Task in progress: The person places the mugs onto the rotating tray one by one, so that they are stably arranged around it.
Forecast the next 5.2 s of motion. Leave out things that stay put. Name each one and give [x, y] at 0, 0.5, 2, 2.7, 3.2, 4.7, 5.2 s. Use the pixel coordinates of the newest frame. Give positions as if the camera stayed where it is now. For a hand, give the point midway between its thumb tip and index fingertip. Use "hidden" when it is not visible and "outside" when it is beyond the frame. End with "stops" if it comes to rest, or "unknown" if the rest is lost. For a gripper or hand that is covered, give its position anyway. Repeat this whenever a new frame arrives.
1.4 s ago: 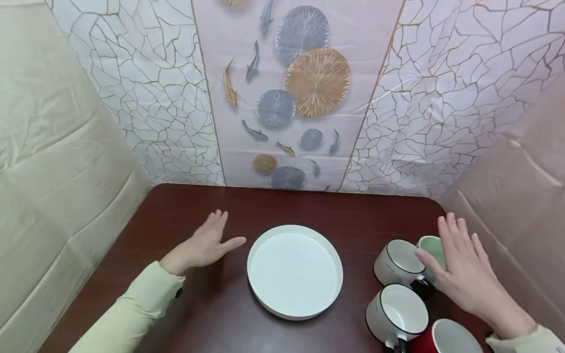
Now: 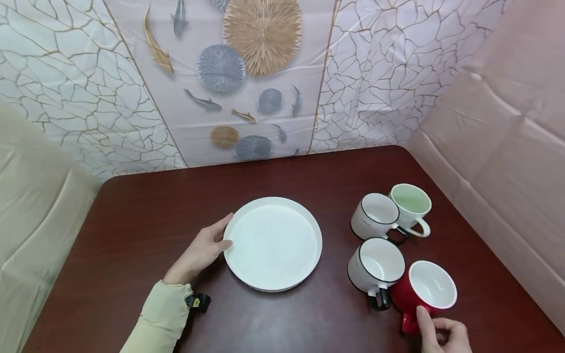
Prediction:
red mug with white inside: [424, 290] [424, 290] [381, 227] [283, 226] [275, 223] [279, 210] [276, 210]

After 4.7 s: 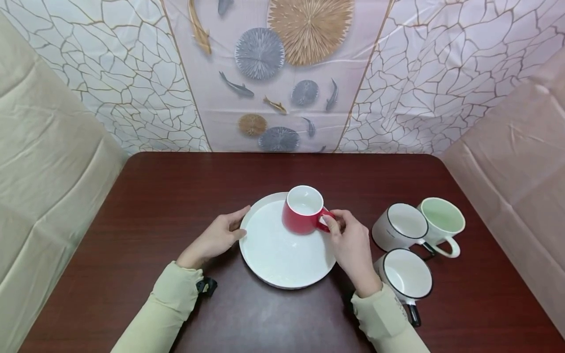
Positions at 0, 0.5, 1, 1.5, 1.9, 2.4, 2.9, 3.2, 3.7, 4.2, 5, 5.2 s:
white mug with black rim and handle: [404, 277] [404, 277] [404, 277] [404, 277] [404, 277] [404, 277] [404, 277] [414, 287] [412, 286] stops
right hand: [332, 215] [332, 210] [332, 208] [362, 242] [440, 287] [432, 296] [425, 300] [418, 308] [412, 305] [408, 302] stops

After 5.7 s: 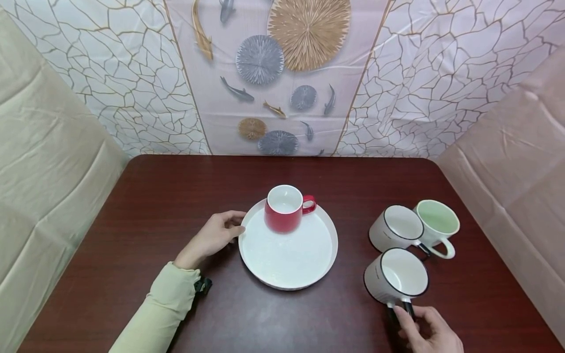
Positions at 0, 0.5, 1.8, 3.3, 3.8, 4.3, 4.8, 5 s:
white mug with black rim and handle: [396, 277] [396, 277] [394, 278] [353, 250] [330, 242] [311, 242] [308, 240] [308, 238]
right hand: [403, 304] [404, 304] [407, 308] [388, 280] [367, 265] [349, 257] [344, 251] [345, 247]

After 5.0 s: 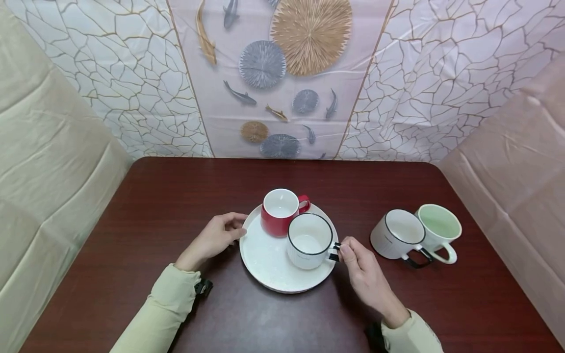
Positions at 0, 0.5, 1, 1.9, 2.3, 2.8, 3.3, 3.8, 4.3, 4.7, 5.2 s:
white mug with black rim and handle: [309, 240] [307, 237] [306, 235] [305, 235] [305, 233] [307, 230] [310, 230] [305, 228] stops
right hand: [345, 250] [344, 245] [343, 239] [341, 228] [338, 222] [332, 212] [332, 203] [348, 212] [385, 234] [421, 238] [432, 243]

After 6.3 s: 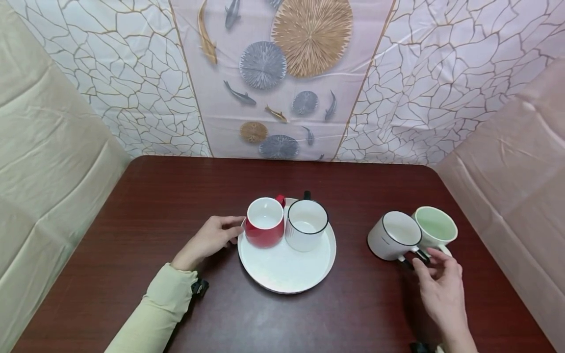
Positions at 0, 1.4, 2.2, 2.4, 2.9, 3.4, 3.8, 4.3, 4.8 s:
white mug with black rim and handle: [395, 235] [394, 238] [381, 241] [375, 241] [350, 244] [321, 245] [313, 249] stops
right hand: [425, 253] [418, 258] [416, 264] [411, 266] [389, 264] [362, 259] [353, 258] [349, 253] [346, 243]

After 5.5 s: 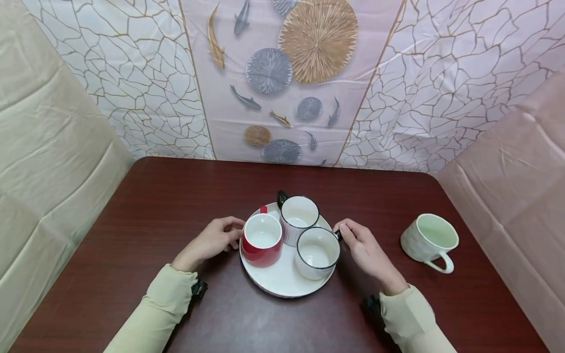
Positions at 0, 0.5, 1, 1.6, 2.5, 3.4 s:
white mug with black rim and handle: [317, 253] [319, 252] [320, 250] [321, 235] stops
right hand: [341, 229] [333, 220] [336, 215] [419, 228] [448, 256] [445, 260]

